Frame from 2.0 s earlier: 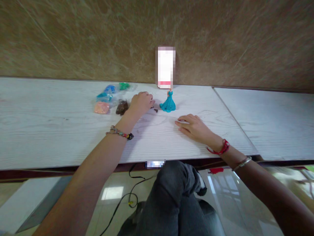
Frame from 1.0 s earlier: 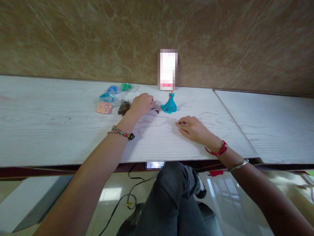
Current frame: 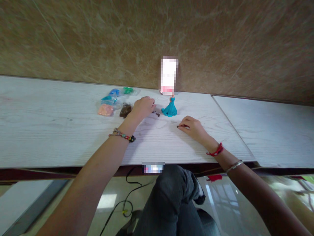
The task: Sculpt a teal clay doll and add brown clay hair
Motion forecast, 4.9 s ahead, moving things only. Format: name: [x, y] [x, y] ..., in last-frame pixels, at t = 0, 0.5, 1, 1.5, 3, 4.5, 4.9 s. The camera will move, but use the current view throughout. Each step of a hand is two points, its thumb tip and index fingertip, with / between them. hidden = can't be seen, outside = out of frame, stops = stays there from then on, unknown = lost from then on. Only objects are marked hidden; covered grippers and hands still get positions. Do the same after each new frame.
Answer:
left hand: [155, 105]/[153, 106] [154, 105]/[153, 106] [165, 97]/[164, 98] [174, 122]/[176, 122] [171, 122]/[178, 120] [171, 122]/[176, 121] [174, 125]/[180, 125]
right hand: [179, 127]/[178, 129] [179, 124]/[179, 128] [180, 121]/[179, 125] [183, 121]/[179, 122] [182, 123]/[179, 123] [182, 126]/[179, 126] [185, 124]/[180, 122]

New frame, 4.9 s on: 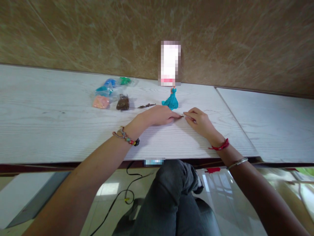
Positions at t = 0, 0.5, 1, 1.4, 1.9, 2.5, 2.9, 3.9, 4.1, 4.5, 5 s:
small brown clay strand: [182, 117] [182, 115] [186, 109] [176, 82] [176, 82] [177, 82] [176, 83] stops
left hand: [175, 119]/[182, 118] [173, 118]/[180, 117] [172, 109]/[175, 109] [159, 85]/[165, 86] [169, 81]/[172, 82] [170, 81]/[173, 87] [171, 82]/[173, 86] [174, 84]/[173, 86] stops
right hand: [186, 118]/[181, 116] [187, 117]/[182, 117] [188, 113]/[186, 111] [175, 84]/[181, 83] [175, 84]/[181, 84] [176, 84]/[180, 84] [175, 85]/[179, 84] [176, 86]/[178, 85] [175, 86]/[177, 86] [176, 86]/[175, 87] [178, 87]/[174, 86]

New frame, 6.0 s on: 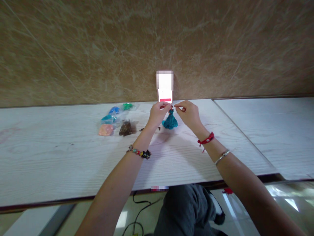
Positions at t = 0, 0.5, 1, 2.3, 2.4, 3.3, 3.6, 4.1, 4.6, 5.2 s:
thin dark sculpting tool: [141, 130] [141, 130] [141, 130] [150, 126] [150, 126] [153, 127] [154, 129] [153, 127] [152, 127] [150, 127]
left hand: [170, 105]/[172, 107] [169, 104]/[172, 107] [169, 105]/[172, 108] [152, 125]/[154, 124] [153, 126]/[155, 125] [155, 129]/[160, 125] [157, 129]/[160, 129] [156, 127]/[157, 127] [157, 126]/[158, 127] [152, 120]/[153, 122]
right hand: [177, 108]/[173, 107] [176, 109]/[170, 107] [174, 107]/[170, 105] [163, 130]/[162, 134] [163, 131]/[160, 131] [161, 129]/[161, 131] [163, 128]/[163, 131] [161, 128]/[161, 130] [160, 126]/[160, 129] [157, 130]/[156, 131]

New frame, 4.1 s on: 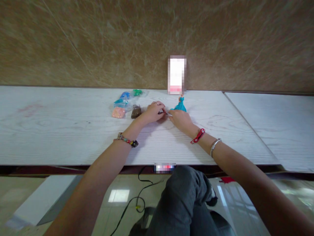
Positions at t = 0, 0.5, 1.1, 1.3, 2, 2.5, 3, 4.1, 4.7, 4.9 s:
left hand: [164, 114]/[165, 114] [166, 113]/[167, 113] [162, 107]/[162, 109] [163, 107]/[162, 110] [165, 114]/[164, 116] [167, 110]/[164, 112] [170, 111]/[167, 114] [163, 114]/[162, 112] stops
right hand: [169, 115]/[169, 117] [169, 113]/[168, 116] [166, 116]/[165, 117] [168, 110]/[170, 113] [168, 115]/[169, 116] [171, 109]/[169, 110] [169, 112]/[167, 114] [169, 109]/[171, 111] [166, 115]/[169, 118] [167, 116]/[169, 117]

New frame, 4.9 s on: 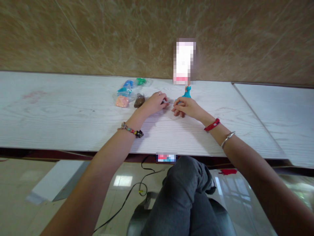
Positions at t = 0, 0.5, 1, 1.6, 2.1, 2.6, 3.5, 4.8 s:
small brown clay bit: [173, 109] [174, 109] [182, 113] [199, 111] [201, 110] [200, 112] [201, 114] [200, 110]
right hand: [172, 106]/[174, 108] [171, 108]/[175, 110] [183, 113]/[183, 115] [200, 114]/[198, 114] [201, 112]/[200, 114] [199, 114]/[200, 114] [204, 116]/[199, 114] [201, 110]/[198, 111]

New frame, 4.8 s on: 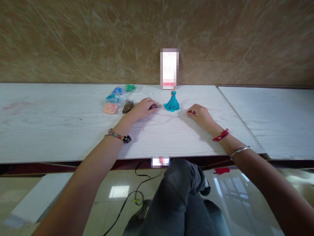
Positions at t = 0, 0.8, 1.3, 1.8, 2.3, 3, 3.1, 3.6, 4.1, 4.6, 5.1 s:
right hand: [188, 113]/[186, 114] [188, 120]/[185, 118] [189, 120]/[185, 119] [191, 119]/[188, 119] [191, 119]/[187, 119] [193, 118]/[187, 117] [192, 119]/[188, 120] [193, 118]/[188, 119] [190, 116]/[187, 117] [189, 116]/[187, 117] [190, 113]/[188, 111]

